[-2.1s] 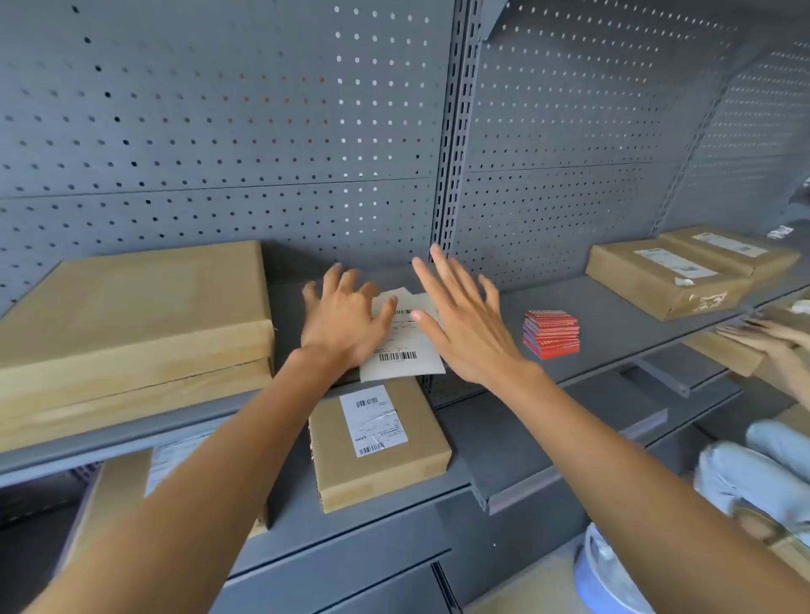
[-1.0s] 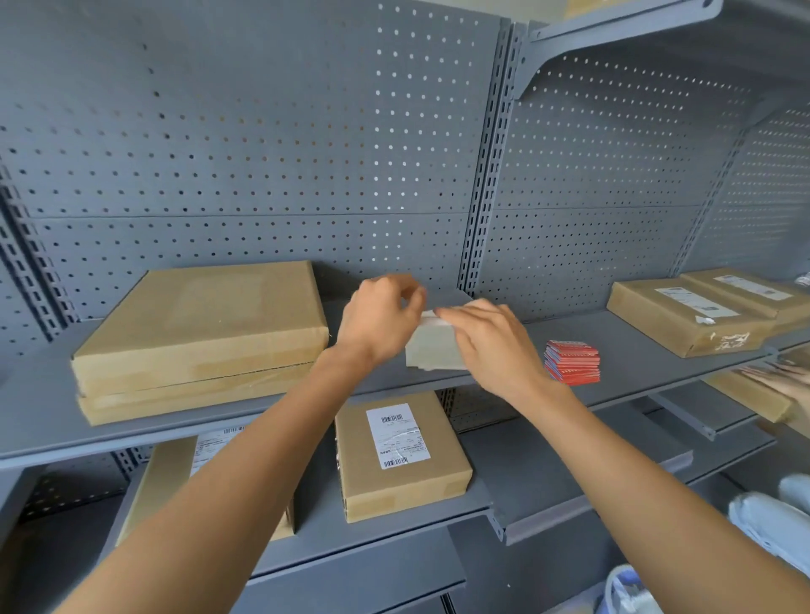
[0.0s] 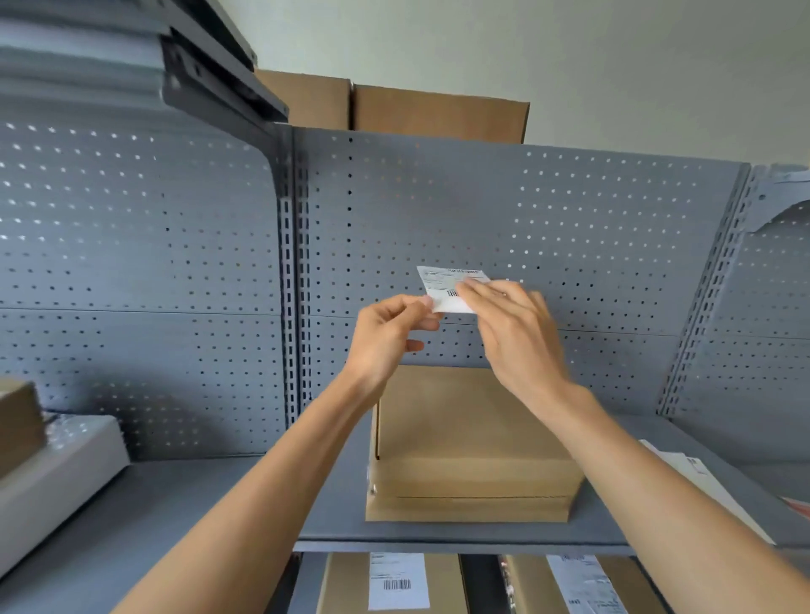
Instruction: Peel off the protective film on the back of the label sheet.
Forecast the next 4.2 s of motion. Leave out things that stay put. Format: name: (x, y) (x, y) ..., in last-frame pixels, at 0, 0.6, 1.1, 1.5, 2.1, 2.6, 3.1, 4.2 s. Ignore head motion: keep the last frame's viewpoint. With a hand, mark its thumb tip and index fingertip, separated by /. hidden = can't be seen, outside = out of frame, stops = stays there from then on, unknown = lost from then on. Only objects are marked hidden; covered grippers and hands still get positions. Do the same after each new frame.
white printed shipping label: (453, 289) (395, 287) (402, 288) (406, 289) (448, 310) (484, 284) (508, 275) (512, 280)
white protective backing film: hidden hidden hidden hidden (428, 322) (441, 301) (425, 306) (331, 394)
left hand: (428, 299)/(437, 313) (408, 299)/(417, 309) (428, 311)/(433, 315) (434, 312)/(440, 319) (424, 321)/(428, 332) (401, 315)/(406, 328) (366, 321)/(374, 326) (314, 366)/(320, 369)
right hand: (489, 316)/(467, 284) (423, 322)/(422, 301) (443, 317)/(433, 303) (447, 315)/(437, 312) (475, 297)/(467, 305) (530, 260)/(518, 271) (570, 237)/(555, 247) (550, 247)/(533, 250)

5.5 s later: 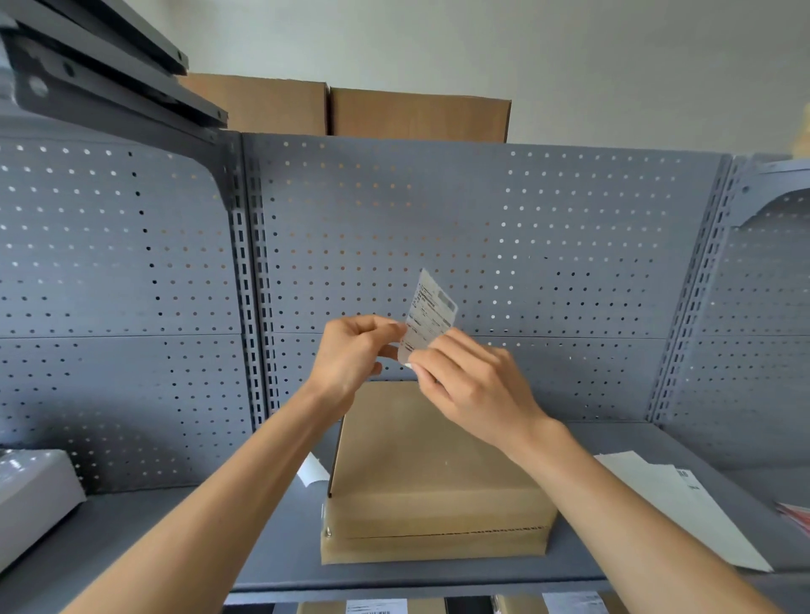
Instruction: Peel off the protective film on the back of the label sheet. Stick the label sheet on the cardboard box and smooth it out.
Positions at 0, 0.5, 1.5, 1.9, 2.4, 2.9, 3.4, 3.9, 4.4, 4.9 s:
white printed shipping label: (428, 317) (426, 311) (433, 402) (432, 419) (430, 425) stops
left hand: (401, 328)/(405, 341) (379, 313)/(387, 324) (398, 393)/(389, 407) (396, 408)/(371, 418) (400, 415)/(385, 430) (399, 378)/(384, 398) (415, 383)/(383, 373) (390, 385)/(384, 380) (418, 393)/(380, 412) (394, 396)/(378, 404)
right hand: (424, 350)/(427, 361) (469, 313)/(471, 309) (466, 390)/(478, 395) (464, 404)/(484, 405) (461, 418)/(475, 422) (451, 396)/(481, 397) (430, 381)/(453, 391) (457, 383)/(468, 409) (429, 394)/(466, 410) (454, 398)/(470, 384)

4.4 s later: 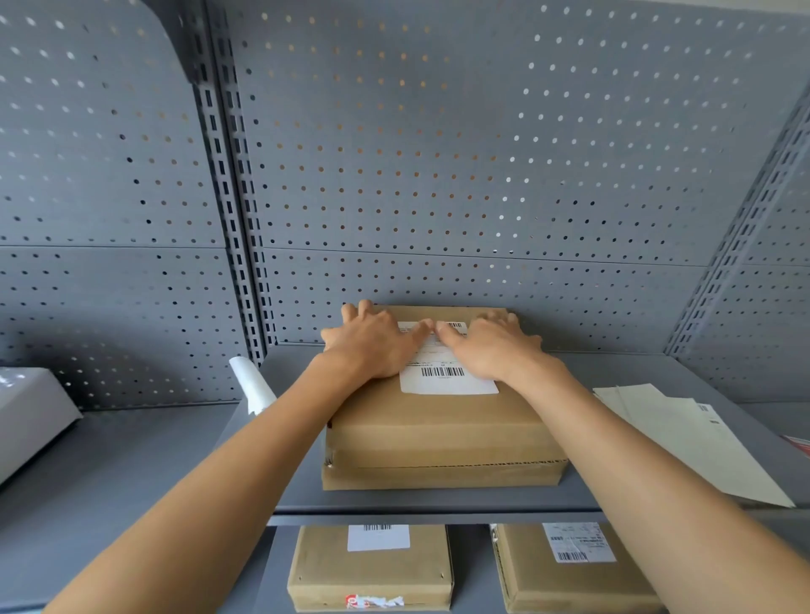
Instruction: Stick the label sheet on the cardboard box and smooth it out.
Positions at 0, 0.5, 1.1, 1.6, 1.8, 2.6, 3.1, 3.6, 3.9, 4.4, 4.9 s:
left hand: (427, 318)/(384, 337) (400, 321)/(382, 329) (427, 335)/(388, 332) (407, 340)/(390, 341) (394, 340)/(384, 352) (407, 351)/(389, 357) (430, 370)/(400, 352) (402, 366)/(400, 362) (419, 330)/(411, 317) (427, 332)/(408, 319) (416, 330)/(400, 338)
right hand: (440, 320)/(477, 338) (466, 325)/(484, 311) (438, 337)/(469, 328) (473, 339)/(477, 321) (485, 340)/(482, 323) (490, 356)/(490, 333) (453, 368)/(480, 357) (507, 372)/(496, 344) (472, 336)/(467, 309) (449, 332)/(452, 312) (468, 333)/(476, 315)

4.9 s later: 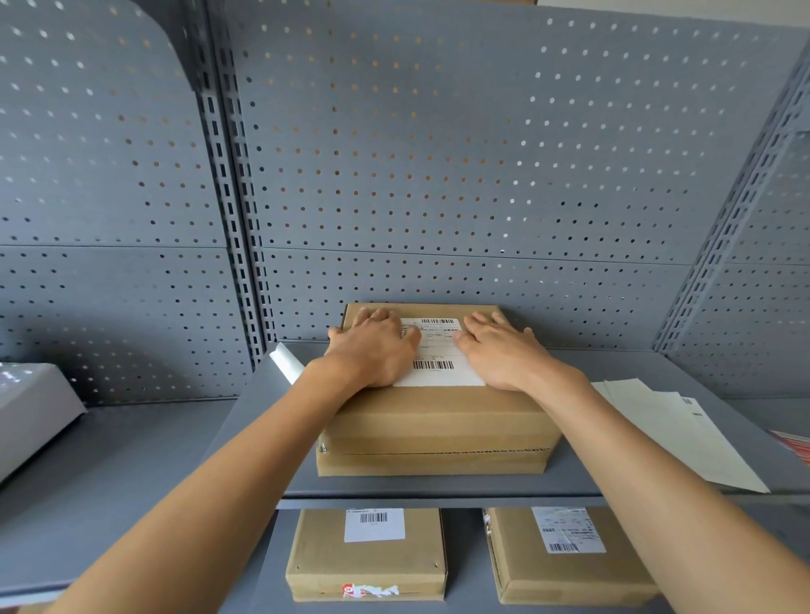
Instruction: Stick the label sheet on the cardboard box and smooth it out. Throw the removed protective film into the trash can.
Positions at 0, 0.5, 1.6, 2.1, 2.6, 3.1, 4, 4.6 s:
white protective backing film: (287, 363) (287, 363) (229, 371) (239, 378) (72, 322) hidden hidden outside
left hand: (409, 325)/(394, 334) (342, 271)/(327, 251) (249, 347)/(271, 322) (254, 365)/(283, 356) (177, 322)/(191, 304) outside unknown
right hand: (459, 329)/(468, 312) (396, 289)/(404, 270) (278, 352)/(309, 366) (305, 380)/(307, 371) (250, 303)/(236, 305) outside outside outside

